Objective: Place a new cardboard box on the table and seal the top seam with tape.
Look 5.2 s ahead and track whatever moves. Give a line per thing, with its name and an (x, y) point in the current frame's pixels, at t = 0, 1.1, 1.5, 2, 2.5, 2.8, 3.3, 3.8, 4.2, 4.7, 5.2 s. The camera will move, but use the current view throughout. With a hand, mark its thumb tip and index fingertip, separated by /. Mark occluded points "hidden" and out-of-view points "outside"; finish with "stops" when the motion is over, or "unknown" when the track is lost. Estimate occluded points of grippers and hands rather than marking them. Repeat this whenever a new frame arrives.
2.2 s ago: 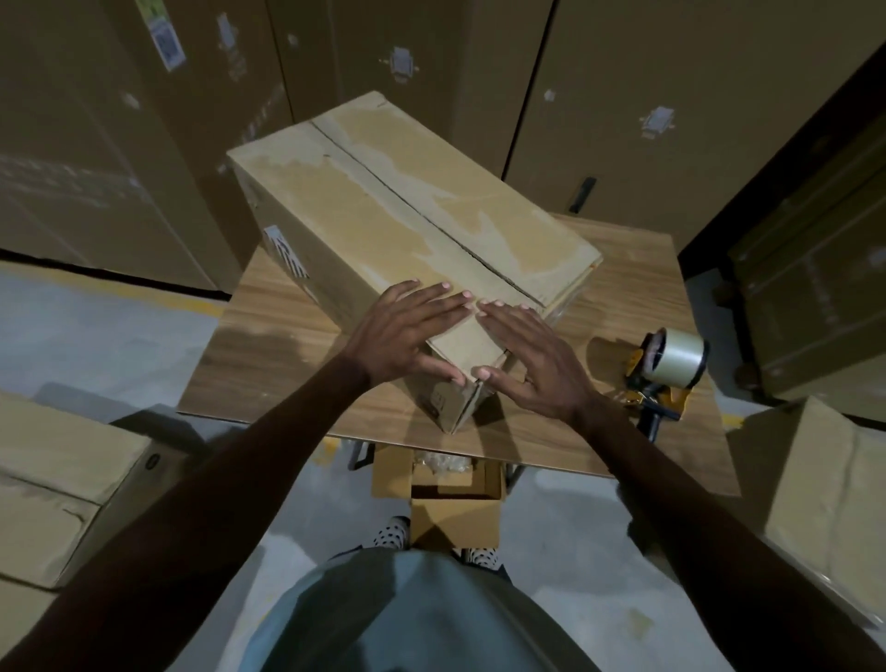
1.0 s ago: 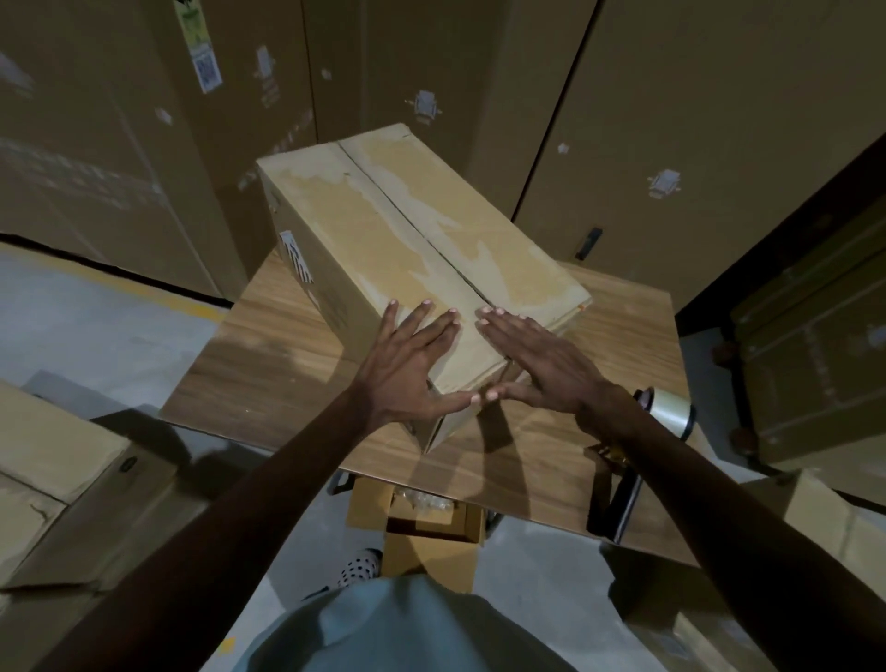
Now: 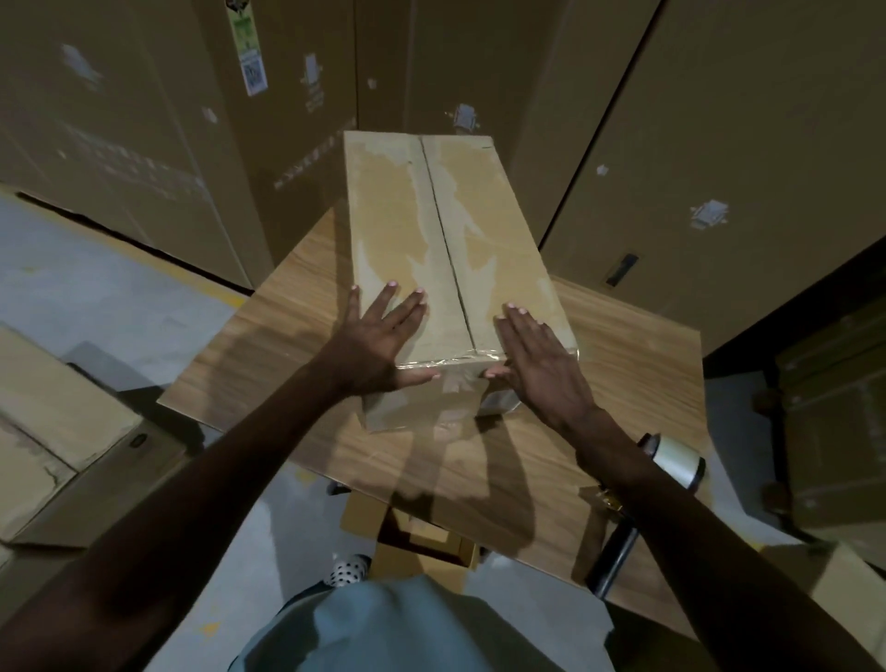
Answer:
long brown cardboard box with worn top: (450, 270) (462, 281) (468, 281) (471, 278) (474, 277) (474, 277) (474, 277) (476, 277) (463, 282) (460, 293) (469, 295)
left hand: (437, 374)/(416, 317) (463, 378)/(434, 302) (458, 359)/(439, 287) (420, 337)/(428, 293) (418, 335)/(427, 291) (418, 334)/(427, 291) (418, 335)/(426, 292) (423, 332)/(428, 290) (434, 353)/(426, 307) (412, 375)/(413, 315) (444, 389)/(441, 344)
right hand: (486, 367)/(505, 320) (501, 373)/(524, 333) (497, 369)/(505, 336) (455, 386)/(461, 337) (452, 404)/(458, 335) (431, 403)/(455, 337) (429, 387)/(455, 338) (467, 392)/(472, 320) (462, 409)/(480, 339) (479, 408)/(493, 351) (479, 400)/(491, 361)

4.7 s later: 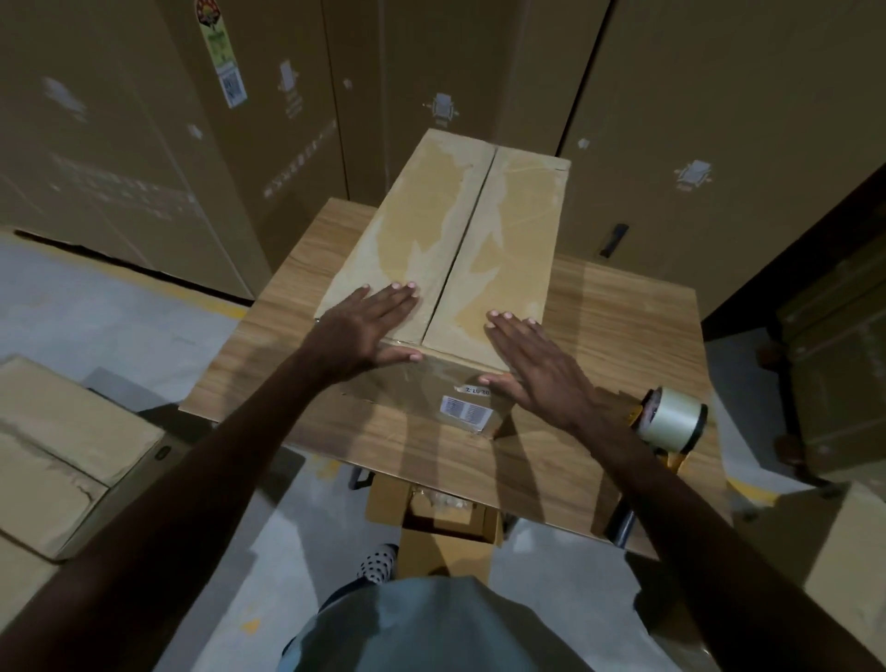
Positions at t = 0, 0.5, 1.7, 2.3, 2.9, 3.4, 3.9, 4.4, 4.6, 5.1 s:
long brown cardboard box with worn top: (454, 270) (462, 272) (467, 317) (487, 301) (510, 285) (509, 278) (496, 277) stops
yellow and black tape dispenser: (659, 441) (659, 441) (659, 441) (659, 441) (659, 441) (659, 441) (659, 441) (656, 447) (652, 446) (715, 436)
left hand: (417, 352)/(412, 297) (448, 362)/(441, 321) (515, 388)/(508, 350) (438, 289)/(424, 254) (414, 266)/(398, 228) (441, 268)/(426, 236) (525, 316)/(510, 268) (614, 427)/(619, 379) (615, 438)/(617, 385) (597, 428)/(597, 382)
right hand: (483, 375)/(491, 323) (482, 369)/(491, 332) (594, 339)/(580, 315) (558, 286)/(585, 258) (442, 261)/(481, 232) (462, 271)/(502, 242) (566, 314)/(613, 298) (626, 477)/(633, 501) (610, 476)/(617, 489) (671, 465)/(672, 469)

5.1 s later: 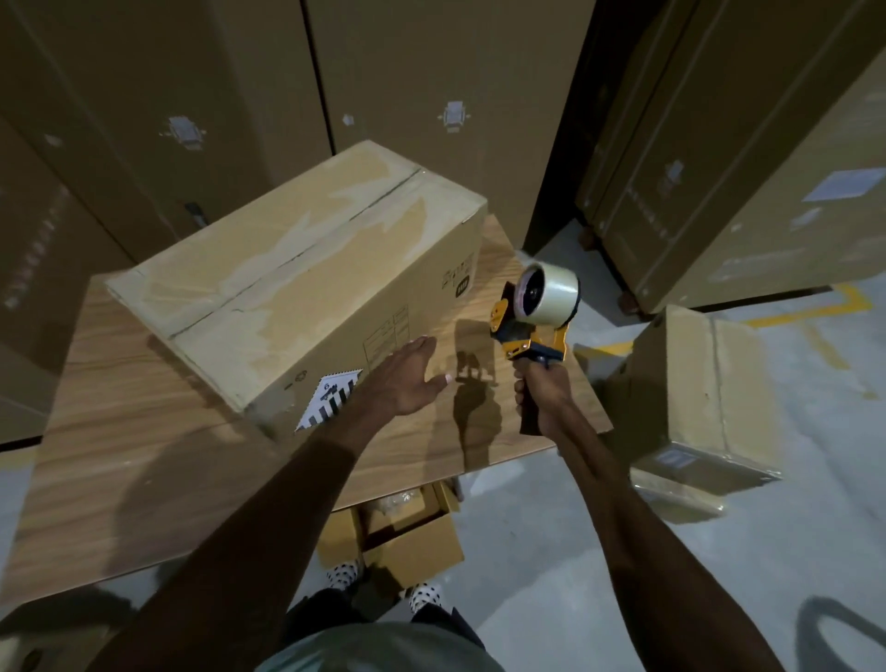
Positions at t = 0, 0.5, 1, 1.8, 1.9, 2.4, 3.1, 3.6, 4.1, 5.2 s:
yellow and black tape dispenser: (536, 330) (514, 286) (417, 258) (374, 251) (367, 253) (314, 279) (212, 315) (193, 326) (184, 336) (243, 401)
left hand: (448, 373)/(433, 334) (438, 300)/(431, 256) (344, 267)/(335, 235) (302, 270)/(308, 265) (298, 273)/(303, 266) (218, 252)/(202, 246) (108, 261)/(73, 253) (122, 271)/(99, 270) (107, 274)/(106, 252) (171, 325)/(163, 289)
right hand: (516, 371)/(517, 374) (482, 330)/(484, 344) (389, 303)/(387, 320) (358, 310)/(359, 326) (352, 314)/(355, 329) (313, 338)/(319, 351) (220, 374)/(226, 387) (207, 380)/(209, 393) (197, 389)/(203, 406) (274, 464)/(280, 480)

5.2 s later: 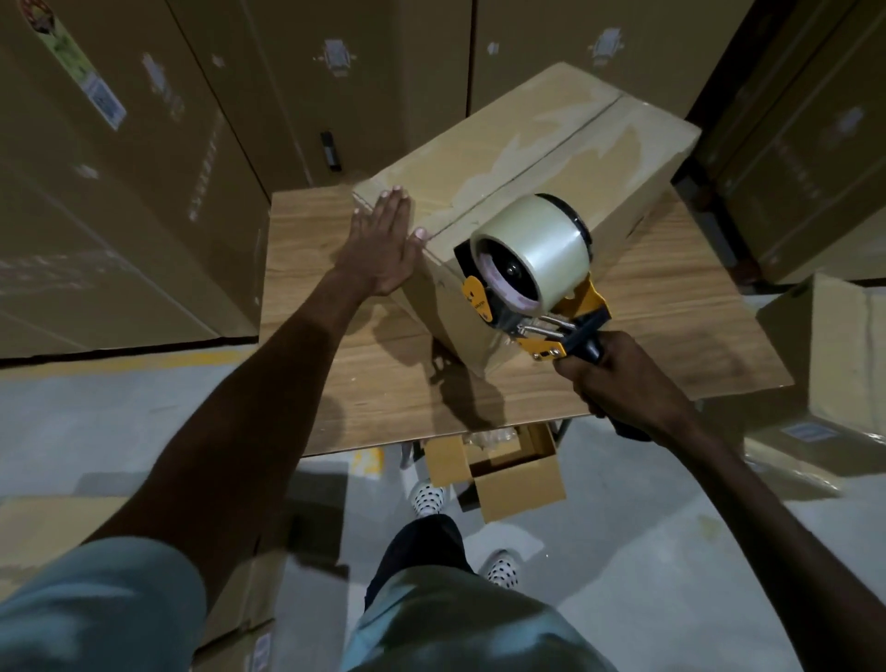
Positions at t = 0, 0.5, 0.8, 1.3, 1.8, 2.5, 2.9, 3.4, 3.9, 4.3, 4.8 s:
long brown cardboard box with worn top: (523, 201) (523, 201) (523, 201) (523, 201) (513, 204) (546, 190) (550, 187) (544, 185) (526, 195) stops
yellow and black tape dispenser: (537, 298) (565, 319) (569, 354) (551, 364) (621, 347) (748, 242) (668, 297) (659, 302) (665, 296) stops
left hand: (418, 232)/(403, 199) (457, 251)/(444, 215) (456, 249)/(444, 214) (456, 250)/(442, 217) (481, 281)/(474, 223) (587, 264)/(545, 224) (588, 269)/(548, 217) (586, 274)/(552, 215) (536, 287)/(524, 226) (493, 283)/(499, 215) (493, 284)/(496, 216)
right hand: (555, 360)/(565, 374) (565, 386)/(567, 401) (575, 421)/(591, 434) (538, 428)/(542, 432) (590, 398)/(596, 403) (702, 290)/(715, 289) (643, 325)/(647, 338) (633, 337)/(636, 351) (592, 280)/(607, 256) (518, 295)/(522, 245) (518, 302)/(520, 244)

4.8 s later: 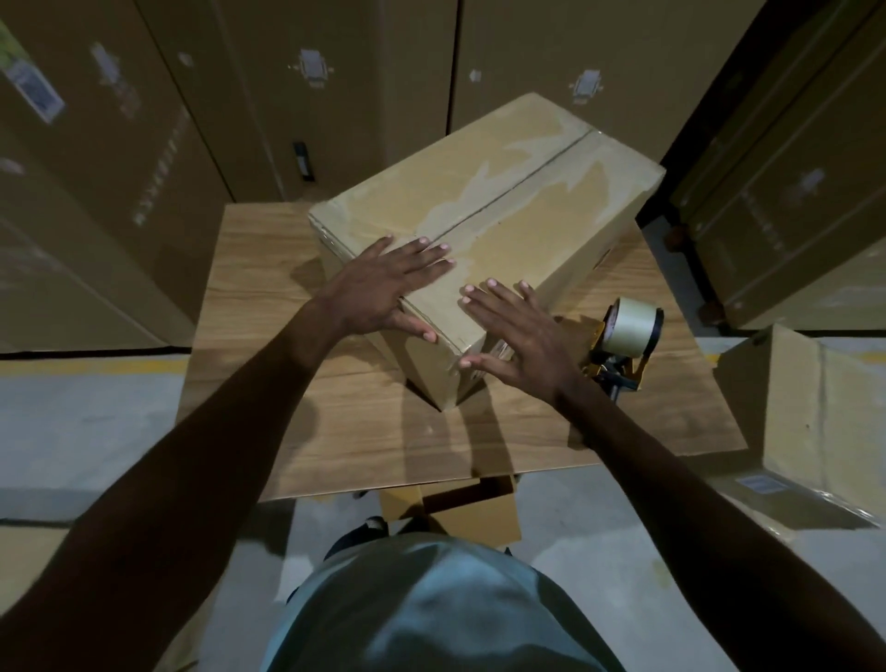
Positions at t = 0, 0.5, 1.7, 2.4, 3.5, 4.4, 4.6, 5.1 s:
long brown cardboard box with worn top: (485, 233) (485, 233) (439, 244) (453, 235) (442, 233) (432, 224) stops
left hand: (437, 335)/(449, 259) (435, 335)/(449, 260) (427, 351)/(398, 271) (443, 336)/(403, 258) (493, 328)/(442, 264) (398, 330)/(434, 278) (391, 332)/(433, 279) (387, 329)/(435, 281)
right hand: (464, 355)/(471, 293) (451, 367)/(479, 298) (470, 373)/(494, 306) (493, 354)/(522, 284) (494, 300)/(516, 254) (451, 326)/(472, 281) (420, 335)/(457, 282) (399, 358)/(457, 289)

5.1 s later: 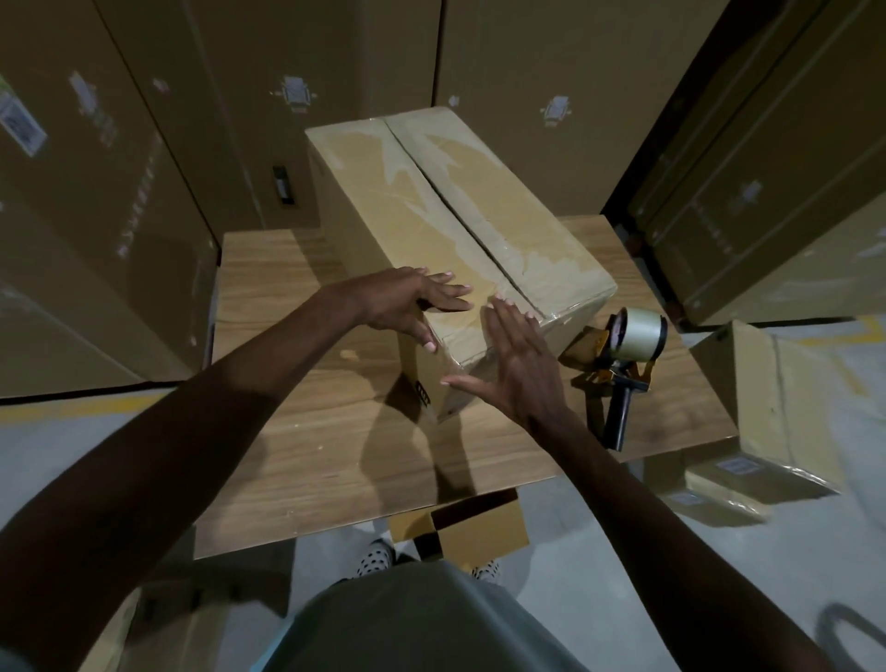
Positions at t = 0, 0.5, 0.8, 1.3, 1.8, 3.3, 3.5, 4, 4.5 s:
left hand: (431, 352)/(470, 304) (450, 366)/(467, 300) (451, 359)/(464, 300) (466, 369)/(462, 298) (530, 348)/(473, 287) (485, 290)/(444, 253) (463, 228)/(432, 196) (404, 145)/(385, 122) (405, 141)/(375, 115)
right hand: (447, 379)/(491, 310) (468, 366)/(490, 312) (491, 344)/(509, 296) (519, 335)/(525, 273) (538, 326)/(535, 269) (537, 279)/(527, 239) (485, 224)/(485, 188) (428, 149)/(434, 123) (429, 145)/(442, 118)

